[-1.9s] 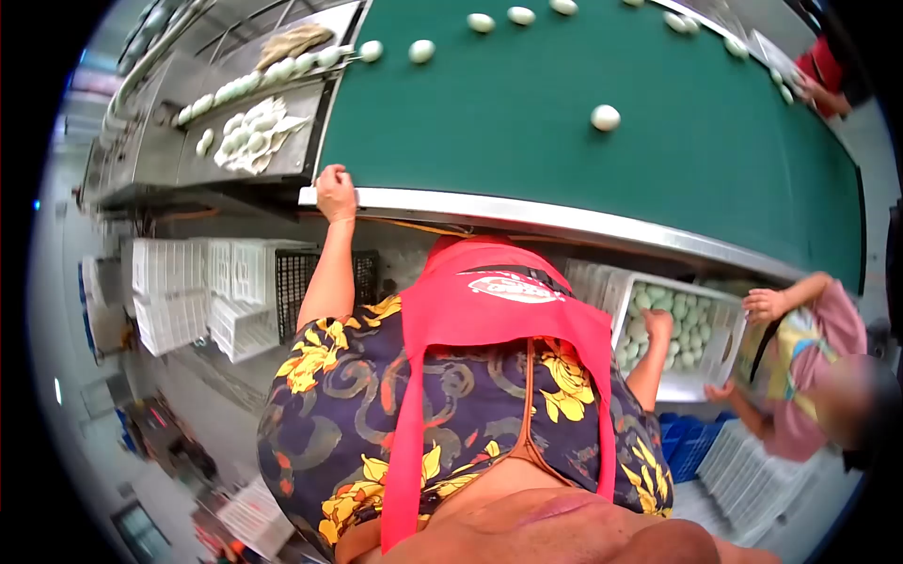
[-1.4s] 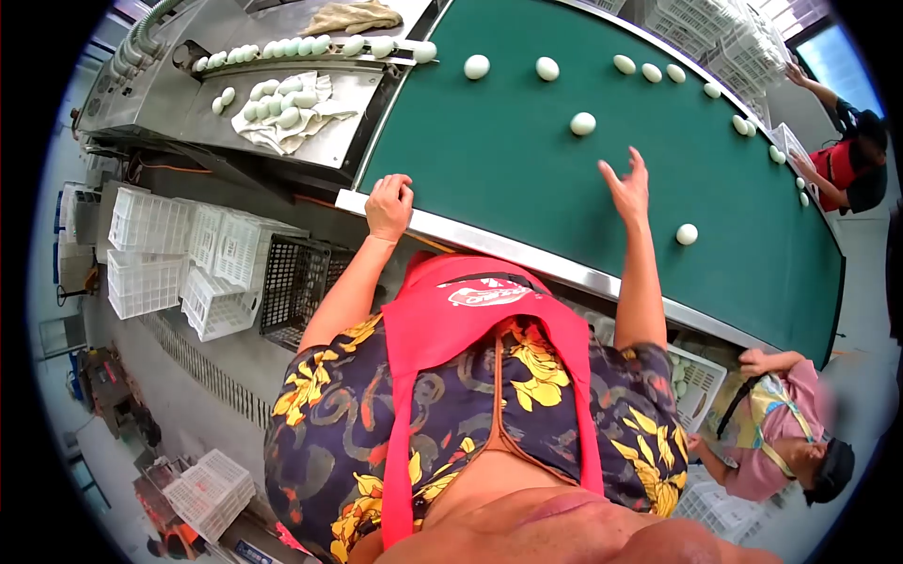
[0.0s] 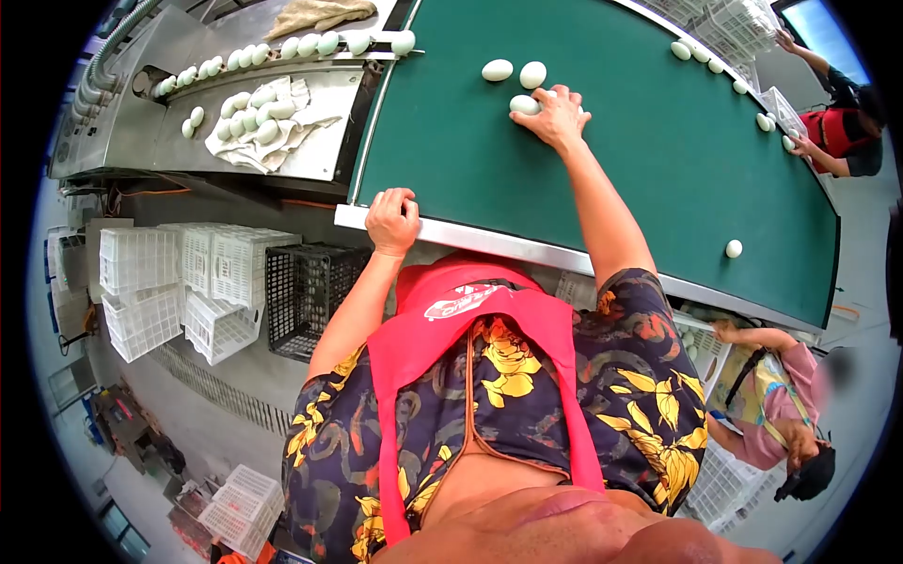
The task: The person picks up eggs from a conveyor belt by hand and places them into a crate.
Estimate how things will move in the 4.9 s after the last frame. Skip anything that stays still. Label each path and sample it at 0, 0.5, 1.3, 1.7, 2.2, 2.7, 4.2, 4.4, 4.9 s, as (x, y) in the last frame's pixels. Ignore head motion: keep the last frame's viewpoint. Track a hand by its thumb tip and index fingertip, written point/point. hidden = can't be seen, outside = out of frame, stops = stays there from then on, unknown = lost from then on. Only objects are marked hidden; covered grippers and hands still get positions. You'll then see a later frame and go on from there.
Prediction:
handful of pale duck eggs: (536, 103) (519, 120) (532, 160) (556, 166) (609, 243) (606, 327) hidden hidden hidden
left hand: (404, 198)/(408, 197) (402, 197)/(406, 196) (391, 196)/(397, 194) (381, 189)/(386, 190) (353, 180)/(357, 179) (334, 168)/(337, 166) (332, 177)/(335, 176) (335, 176)/(338, 174) (368, 172)/(369, 170)
right hand: (519, 123)/(532, 104) (505, 137)/(506, 106) (522, 168)/(525, 147) (538, 174)/(553, 154) (599, 234)/(603, 213) (600, 321)/(609, 321) (623, 313)/(619, 320) (610, 279)/(602, 276) (575, 164)/(598, 141)

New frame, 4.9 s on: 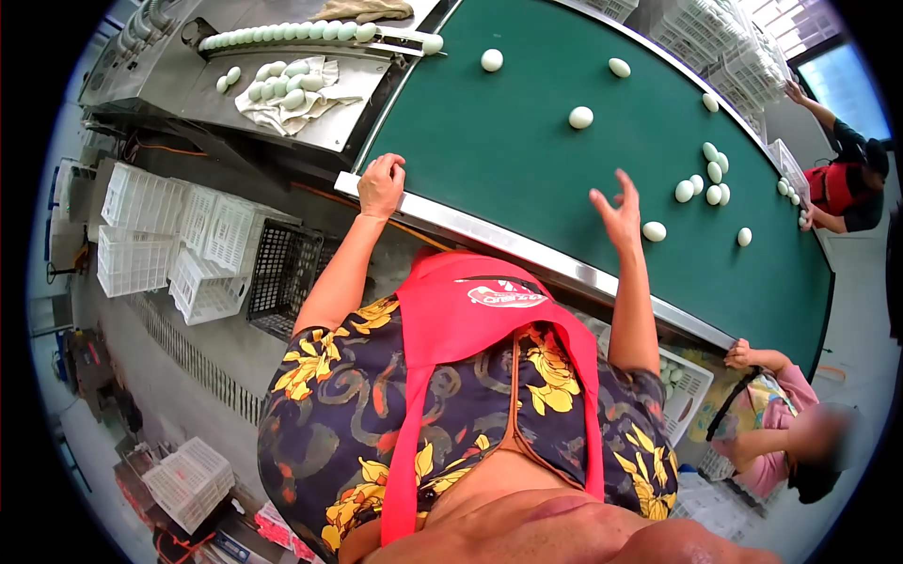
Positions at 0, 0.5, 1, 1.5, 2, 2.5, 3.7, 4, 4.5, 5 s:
handful of pale duck eggs: (491, 61) (491, 61) (633, 112) (642, 185) (676, 374) (608, 377) hidden hidden hidden hidden
pale duck egg: hidden hidden hidden hidden hidden hidden (598, 373) (614, 369) (635, 369) (642, 361)
left hand: (398, 164)/(399, 163) (424, 188)/(428, 186) (431, 197)/(438, 195) (413, 184)/(420, 181) (373, 154)/(378, 153) (343, 141)/(346, 138) (343, 145)/(344, 140) (336, 141)/(337, 135) (332, 140)/(335, 134) unknown
right hand: (594, 194)/(617, 175) (588, 111)/(626, 86) (612, 117)/(626, 105) (617, 181)/(635, 177) (689, 360)/(677, 356) (603, 363)/(605, 378) (592, 366)/(605, 367) (610, 367)/(618, 368) (639, 372)/(644, 362) (653, 369)/(652, 353)

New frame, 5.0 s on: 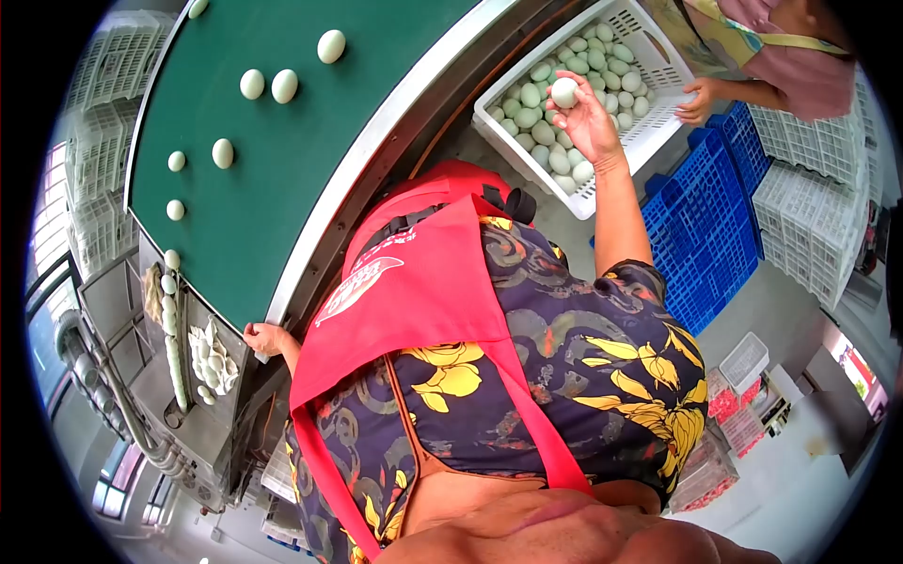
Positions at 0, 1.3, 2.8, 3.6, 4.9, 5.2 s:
handful of pale duck eggs: hidden (292, 49) (337, 62) (542, 46) hidden hidden
handful of pale duck eggs: hidden hidden hidden hidden (302, 66) (338, 12)
right hand: (582, 84)/(561, 75) (277, 87)/(276, 32) (330, 83)/(332, 55) (537, 27)/(528, 31) (369, 69)/(364, 28) (342, 44)/(314, 21)

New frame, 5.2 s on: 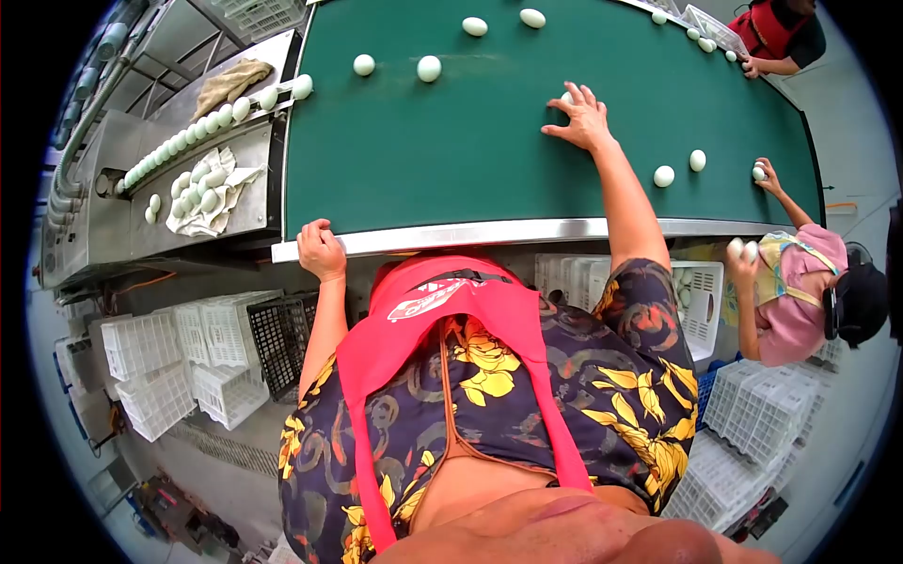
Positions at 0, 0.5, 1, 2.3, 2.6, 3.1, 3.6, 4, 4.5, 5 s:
handful of pale duck eggs: (573, 107) (630, 138) (644, 151) (621, 316) hidden hidden hidden hidden hidden hidden
pale duck egg: hidden hidden hidden hidden (608, 292) (607, 294) (632, 261) (453, 235) (367, 221) (225, 201)
left hand: (321, 229)/(327, 224) (335, 232)/(340, 225) (323, 230)/(327, 223) (285, 218)/(288, 212) (287, 221)/(290, 215) (293, 224)/(295, 218) (289, 221)/(289, 214) (437, 245)/(430, 217) (376, 216)/(369, 201) (235, 196)/(218, 194)
right hand: (549, 126)/(553, 93) (610, 149)/(627, 128) (622, 154)/(640, 144) (603, 315)/(621, 308) (601, 296)/(606, 285) (596, 296)/(614, 289) (619, 258)/(640, 254) (454, 239)/(458, 214) (389, 228)/(371, 197) (478, 216)/(472, 192)

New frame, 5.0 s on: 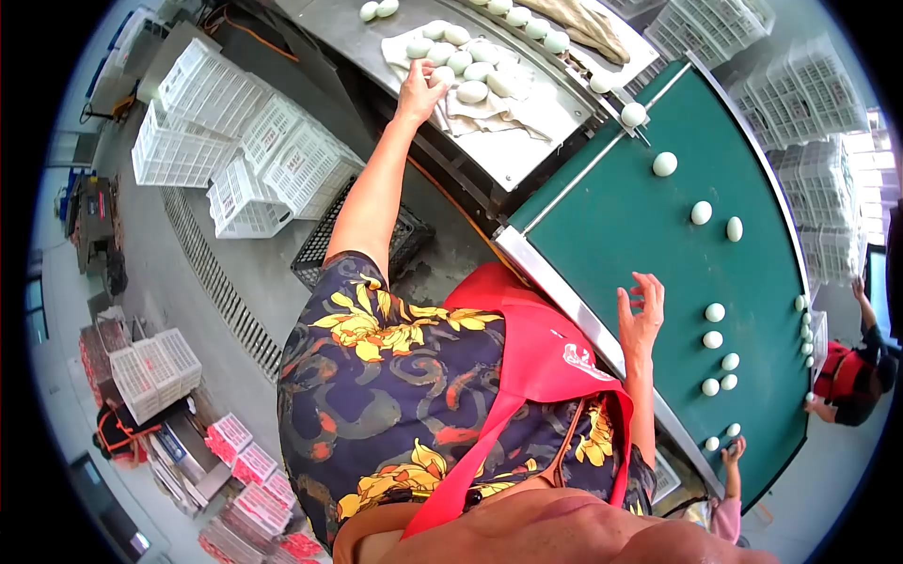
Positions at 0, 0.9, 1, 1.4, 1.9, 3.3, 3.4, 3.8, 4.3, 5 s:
handful of pale duck eggs: hidden (714, 255) (710, 249) (695, 261) (680, 361) (609, 407) (606, 407) hidden hidden hidden
handful of pale duck eggs: hidden hidden hidden hidden hidden hidden hidden (620, 117) (620, 117) (723, 220)
left hand: (447, 82)/(433, 65) (526, 235)/(530, 233) (518, 234)/(521, 233) (509, 235)/(508, 235) (518, 239)/(516, 240) (462, 157)/(460, 158) (461, 161)/(459, 163) (477, 183)/(476, 187) (510, 218)/(509, 219) (532, 247)/(534, 247)
right hand: (623, 293)/(636, 275) (703, 238)/(721, 250) (692, 230)/(713, 234) (686, 257)/(701, 253) (669, 350)/(686, 353) (604, 396)/(622, 408) (597, 397)/(624, 409) (650, 418)/(659, 424) (685, 204)/(720, 189) (708, 215)/(722, 212)

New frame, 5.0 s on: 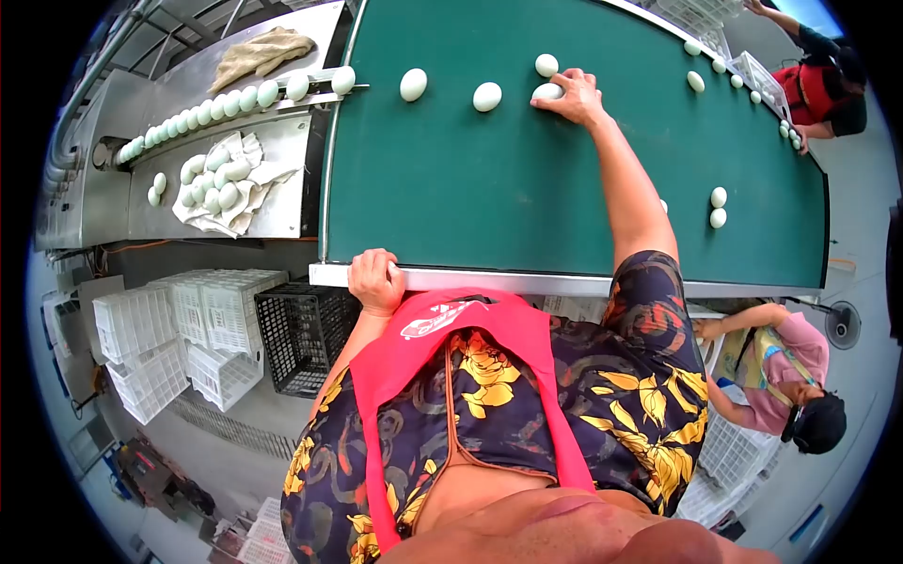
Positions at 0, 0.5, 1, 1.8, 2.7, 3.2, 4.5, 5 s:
handful of pale duck eggs: (555, 92) (682, 205) (663, 216) (619, 299) hidden hidden hidden hidden
handful of pale duck eggs: hidden hidden hidden (552, 146) (644, 186) (576, 180) (636, 330) hidden
left hand: (391, 264)/(392, 262) (395, 264)/(396, 262) (374, 254)/(377, 251) (298, 208)/(295, 209) (331, 230)/(332, 233) (349, 236)/(352, 240) (301, 217)/(301, 221) (322, 228)/(324, 232)
right hand: (536, 100)/(552, 84) (662, 197)/(681, 196) (639, 201)/(657, 203) (604, 291)/(622, 294) (621, 183)/(641, 181) (561, 200)/(577, 180) (630, 322)/(650, 323) (594, 178)/(631, 167)

